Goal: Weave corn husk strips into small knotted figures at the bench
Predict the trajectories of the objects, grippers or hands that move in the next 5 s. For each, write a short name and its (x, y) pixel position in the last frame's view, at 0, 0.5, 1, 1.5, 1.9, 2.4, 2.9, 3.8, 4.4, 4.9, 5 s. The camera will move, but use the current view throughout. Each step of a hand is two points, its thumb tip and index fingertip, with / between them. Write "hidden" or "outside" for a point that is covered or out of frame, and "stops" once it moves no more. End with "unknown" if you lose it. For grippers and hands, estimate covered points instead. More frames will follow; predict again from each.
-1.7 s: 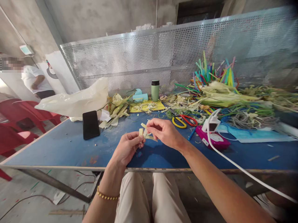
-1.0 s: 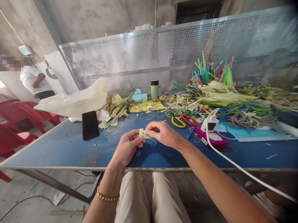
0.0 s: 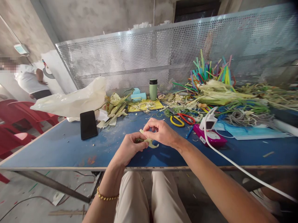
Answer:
woven corn husk strips: (148, 139) (148, 138) (142, 136) (143, 136) (136, 131) (140, 132) (140, 130) (135, 128) (137, 129) (141, 133) (141, 133)
left hand: (150, 144)/(149, 144) (150, 140)/(148, 144) (144, 134)/(143, 140) (145, 134)/(143, 140) (139, 129)/(137, 134) (142, 131)/(142, 135) (144, 133)/(143, 135) (137, 128)/(136, 133) (139, 129)/(138, 134) (144, 133)/(143, 139) (144, 133)/(143, 139)
right hand: (144, 133)/(145, 135) (142, 129)/(143, 132) (143, 127)/(151, 134) (144, 128)/(148, 131) (147, 121)/(149, 123) (140, 132)/(145, 134) (143, 129)/(145, 132) (143, 134)/(145, 138) (141, 130)/(148, 137) (143, 129)/(142, 133) (144, 127)/(143, 132)

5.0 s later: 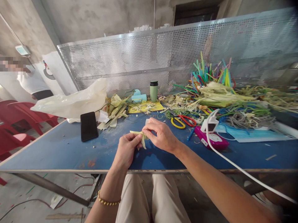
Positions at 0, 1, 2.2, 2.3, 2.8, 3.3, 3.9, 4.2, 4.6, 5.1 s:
woven corn husk strips: (142, 135) (148, 141) (146, 137) (146, 137) (138, 131) stops
left hand: (145, 135)/(144, 141) (150, 139)/(151, 143) (147, 136)/(145, 143) (147, 137)/(145, 144) (141, 133)/(141, 136) (143, 134)/(142, 135) (141, 133)/(139, 140) (143, 134)/(141, 136) (141, 133)/(140, 135) (140, 133)/(140, 136)
right hand: (145, 129)/(144, 134) (143, 131)/(145, 135) (145, 127)/(151, 133) (145, 127)/(151, 133) (142, 136)/(144, 138) (144, 136)/(147, 140) (143, 138)/(146, 141) (143, 136)/(146, 139) stops

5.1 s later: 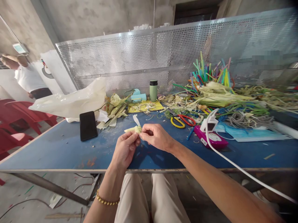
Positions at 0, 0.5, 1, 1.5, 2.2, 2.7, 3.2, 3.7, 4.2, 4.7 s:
woven corn husk strips: (137, 129) (138, 129) (138, 129) (137, 131) (138, 130) (142, 135) (145, 136) (146, 138) (148, 141) (143, 136)
left hand: (140, 133)/(140, 136) (139, 133)/(139, 133) (139, 131)/(141, 133) (137, 131)/(136, 132) (140, 130)/(141, 135) (144, 134)/(145, 138) (148, 138)/(147, 142) (149, 140)/(147, 145) (150, 141)/(147, 149) (145, 135)/(144, 141)
right hand: (141, 135)/(145, 139) (143, 133)/(147, 137) (142, 129)/(139, 130) (141, 132)/(141, 134) (141, 130)/(144, 134) (143, 128)/(144, 131) (144, 129)/(149, 133) (145, 123)/(145, 124) (142, 132)/(144, 135) (142, 130)/(147, 135)

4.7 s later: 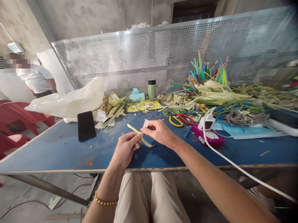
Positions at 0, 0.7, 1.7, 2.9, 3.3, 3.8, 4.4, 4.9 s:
woven corn husk strips: (141, 136) (141, 135) (134, 129) (136, 131) (137, 130) (140, 137) (144, 137) (145, 137)
left hand: (143, 134)/(142, 141) (145, 135)/(140, 143) (138, 130)/(139, 131) (140, 132)/(140, 130) (141, 132)/(141, 130) (147, 137)/(144, 143) stops

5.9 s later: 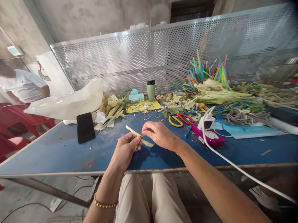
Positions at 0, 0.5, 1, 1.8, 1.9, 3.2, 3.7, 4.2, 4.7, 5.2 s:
woven corn husk strips: (140, 137) (140, 134) (142, 136) (137, 129) (137, 130) (138, 130) stops
left hand: (143, 137)/(142, 140) (142, 137)/(143, 136) (146, 137)/(146, 137) (142, 131)/(141, 129) (141, 131)/(141, 131) stops

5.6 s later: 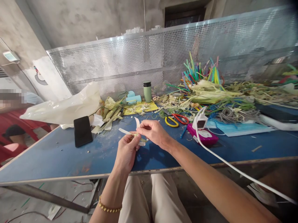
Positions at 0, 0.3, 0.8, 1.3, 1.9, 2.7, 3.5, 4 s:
woven corn husk strips: (137, 134) (137, 136) (138, 136) (141, 137) (142, 140) (143, 142) (138, 135) (138, 133)
left hand: (142, 134)/(141, 135) (141, 134)/(141, 139) (142, 136)/(143, 139) (144, 138)/(144, 138) (144, 138)/(145, 140) (144, 139)/(145, 142) (139, 135)/(138, 135) (141, 136)/(141, 134)
right hand: (137, 129)/(141, 133) (138, 130)/(141, 134) (139, 129)/(142, 134) (143, 121)/(145, 126) (139, 132)/(138, 135) (138, 130)/(137, 134) (140, 132)/(140, 136) (142, 125)/(143, 126)

